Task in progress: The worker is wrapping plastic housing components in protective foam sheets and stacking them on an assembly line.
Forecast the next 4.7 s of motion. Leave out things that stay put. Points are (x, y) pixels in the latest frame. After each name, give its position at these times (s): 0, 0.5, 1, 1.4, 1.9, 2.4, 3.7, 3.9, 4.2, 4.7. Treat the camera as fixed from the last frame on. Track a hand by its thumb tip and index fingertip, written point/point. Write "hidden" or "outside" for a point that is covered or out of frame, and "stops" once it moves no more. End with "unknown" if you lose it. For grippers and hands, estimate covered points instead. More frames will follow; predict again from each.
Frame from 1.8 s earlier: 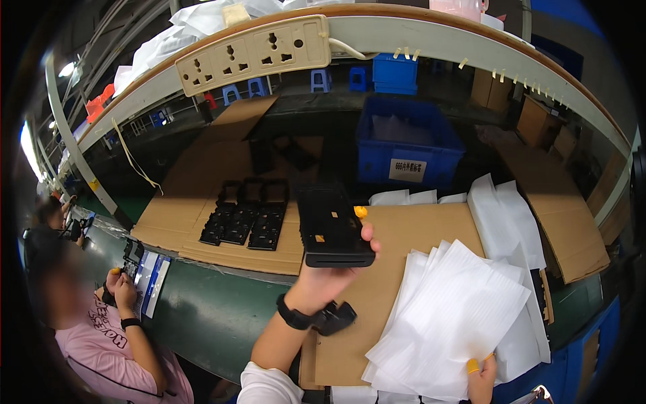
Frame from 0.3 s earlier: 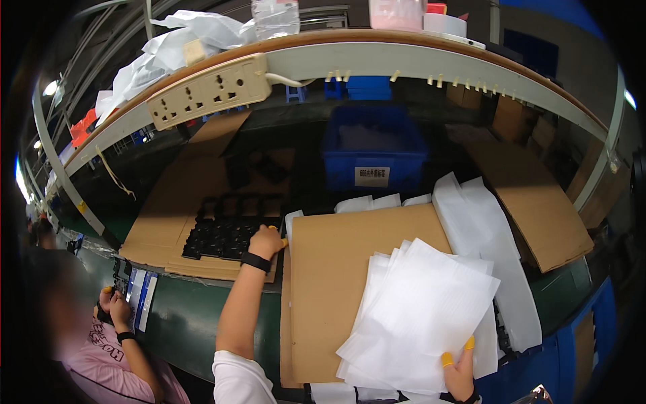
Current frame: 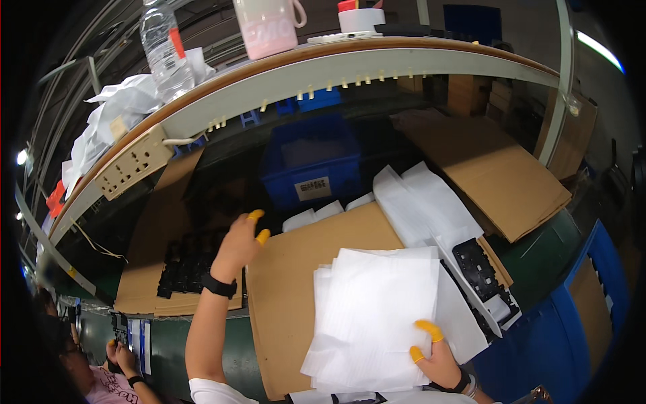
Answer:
stack of white foam sheets: (376, 318) (374, 324) (378, 314) (390, 313) (358, 299) (363, 314) (387, 310) (383, 309) stops
black plastic housing: hidden hidden (356, 216) (334, 231) (419, 308) (407, 313) (312, 305) (293, 290) (250, 259) (219, 256)
white foam sheet: (400, 205) (391, 199) (334, 209) (368, 243) (397, 274) (362, 295) hidden hidden hidden hidden
left hand: (268, 238)/(263, 221) (418, 233)/(399, 222) (336, 240)/(318, 218) (324, 217)/(338, 219) (412, 332)/(392, 294) (399, 367)/(388, 324) (278, 324)/(331, 289) (256, 299)/(306, 270) (249, 261)/(249, 246) (230, 274)/(215, 261)
right hand: (419, 349)/(426, 325) (396, 365)/(395, 352) (407, 356)/(405, 343) (411, 351)/(406, 334) (406, 355)/(404, 334) (408, 351)/(401, 340) (416, 351)/(414, 325) (419, 350)/(418, 324) (422, 349)/(420, 323) (422, 351)/(415, 327)

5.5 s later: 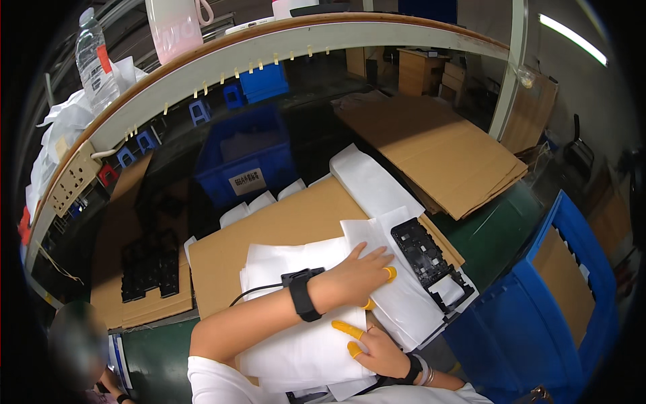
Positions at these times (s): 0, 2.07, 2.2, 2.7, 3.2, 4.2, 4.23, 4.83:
stack of white foam sheets: (298, 328) (310, 302) (314, 302) (297, 298) (294, 299) (333, 312) (333, 312) (322, 297)
black plastic housing: hidden (320, 288) (318, 287) (325, 300) (329, 322) (291, 315) (293, 315) (226, 289)
white foam sheet: (401, 298) (349, 287) (353, 282) hidden hidden hidden hidden hidden
left hand: (364, 293)/(381, 276) (334, 322)/(319, 307) (315, 305)/(294, 273) (315, 303)/(313, 302) (310, 317)/(331, 299) (272, 317)/(286, 305) (274, 321)/(287, 310) (222, 319)/(221, 297)
right hand: (351, 350)/(347, 331) (355, 340)/(352, 316) (351, 342)/(351, 316) (351, 340)/(359, 312) (363, 337)/(365, 309) (362, 340)/(360, 308) (363, 339)/(360, 309) (370, 334)/(357, 318)

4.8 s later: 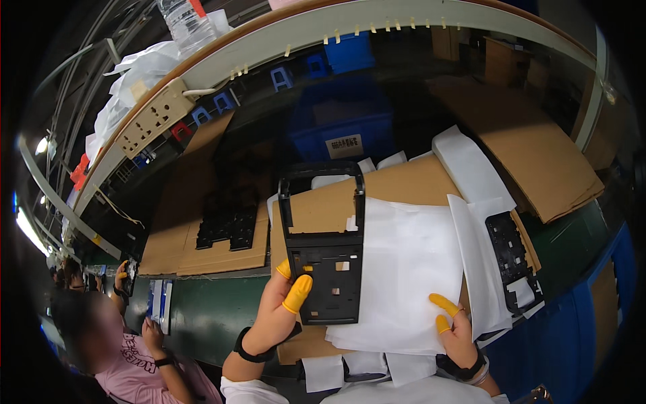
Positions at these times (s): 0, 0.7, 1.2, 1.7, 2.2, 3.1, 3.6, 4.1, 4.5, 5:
stack of white foam sheets: (404, 275) (398, 275) (397, 278) (395, 276) (394, 277) (383, 297) (404, 272) (391, 260) (387, 260) (381, 261)
black plastic housing: (325, 250) (307, 229) (253, 214) (242, 225) stops
black plastic housing: (511, 258) (511, 258) (511, 258) (511, 258) (525, 268) (530, 237) (327, 115) (450, 293) (443, 287) (423, 278)
white foam sheet: (477, 265) (477, 265) (477, 265) (477, 265) (499, 264) (524, 261) (354, 153) (441, 261) (384, 254) hidden
left hand: (307, 282)/(309, 259) (296, 241)/(294, 213) (261, 230)/(258, 226) (371, 228)/(370, 218) (500, 252)/(505, 248) (467, 234)/(478, 221) (319, 207)/(300, 148) (432, 300)/(424, 256) (416, 306)/(408, 278) (401, 280)/(410, 272)
right hand: (440, 321)/(433, 302) (443, 319)/(436, 301) (442, 319)/(435, 302) (425, 323)/(425, 300) (416, 327)/(418, 304) (424, 326)/(421, 304) (438, 318)/(439, 294) (437, 320)/(442, 297) (426, 326)/(435, 298) (428, 325)/(441, 292)

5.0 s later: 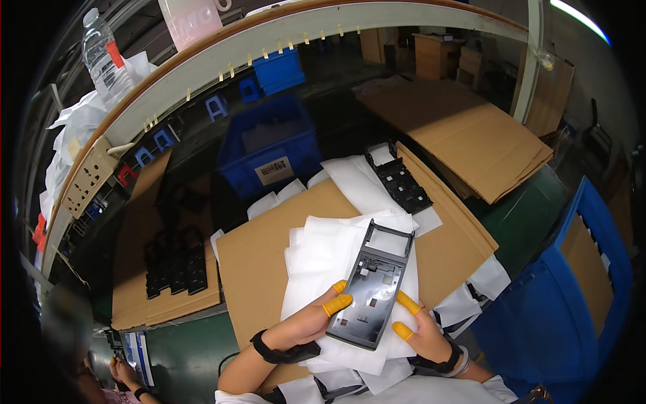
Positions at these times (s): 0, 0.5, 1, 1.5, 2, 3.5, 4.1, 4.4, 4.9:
stack of white foam sheets: (328, 278) (326, 285) (308, 289) (381, 296) (351, 282) (359, 291) (349, 291) (360, 301) (335, 278)
black plastic housing: (371, 288) (367, 266) (350, 267) (310, 250) (204, 263) stops
black plastic housing: (399, 181) (399, 181) (399, 181) (399, 181) (399, 181) (376, 185) (301, 154) (362, 232) (396, 279)
white foam sheet: (361, 184) (361, 184) (361, 184) (361, 184) (361, 184) (340, 174) (287, 103) (331, 211) (357, 262)
left hand: (351, 294)/(361, 283) (354, 301)/(355, 276) (335, 330)/(337, 295) (267, 265)/(293, 247) (214, 266)/(207, 261) (369, 200)/(356, 186) (283, 163)/(283, 132) (332, 254)/(321, 202) (389, 340)/(364, 315)
right hand: (391, 330)/(397, 296) (397, 327)/(403, 292) (401, 323)/(393, 307) (395, 327)/(397, 296) (398, 328)/(395, 299) (388, 334)/(383, 307) (396, 326)/(393, 297) (401, 324)/(396, 302) (397, 326)/(396, 303)

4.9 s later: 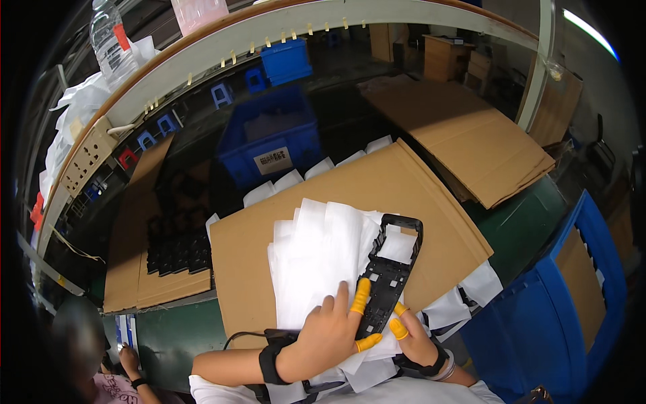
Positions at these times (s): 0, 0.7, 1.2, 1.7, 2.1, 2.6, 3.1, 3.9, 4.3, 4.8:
stack of white foam sheets: (325, 273) (325, 271) (351, 281) (359, 285) (346, 285) (336, 285) (344, 286) (246, 114) (257, 98) (262, 125)
black plastic housing: (386, 278) (378, 264) (344, 265) (268, 281) (230, 257) (150, 283) (138, 281) stops
left hand: (376, 339)/(351, 312) (371, 322)/(355, 293) (253, 331)/(339, 319) (237, 318)/(313, 292) (212, 282)/(253, 254) (158, 301)/(150, 289) (205, 278)/(198, 262) (257, 315)/(247, 284) stops
right hand: (385, 325)/(385, 302) (380, 326)/(386, 295) (388, 318)/(409, 278) (386, 320)/(385, 295) (392, 316)/(387, 294) (393, 315)/(390, 295) (396, 325)/(395, 295) (306, 100)/(304, 75) (293, 97)/(292, 79) (305, 114)/(310, 96)

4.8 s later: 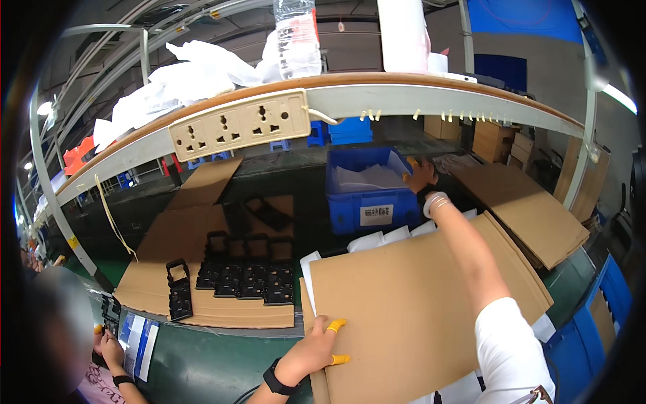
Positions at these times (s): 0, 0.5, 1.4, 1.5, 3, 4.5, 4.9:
black plastic housing: hidden hidden (357, 295) (357, 295) (357, 295) (357, 295) (340, 281)
white foam sheet: hidden hidden (334, 291) (334, 291) (334, 291) (313, 284) (318, 277)
brown cardboard sheet: (424, 308) (423, 306) (508, 201) (521, 202) (534, 211) stops
left hand: (341, 355)/(337, 328) (334, 358)/(325, 320) (315, 336)/(315, 295) (311, 333)/(311, 298) (333, 338)/(335, 314) (321, 308)/(308, 301) (330, 303)/(303, 283)
right hand: (405, 176)/(411, 162) (522, 280)/(533, 280) (574, 266)/(574, 258) (571, 272)/(574, 263) outside/(478, 389) outside outside

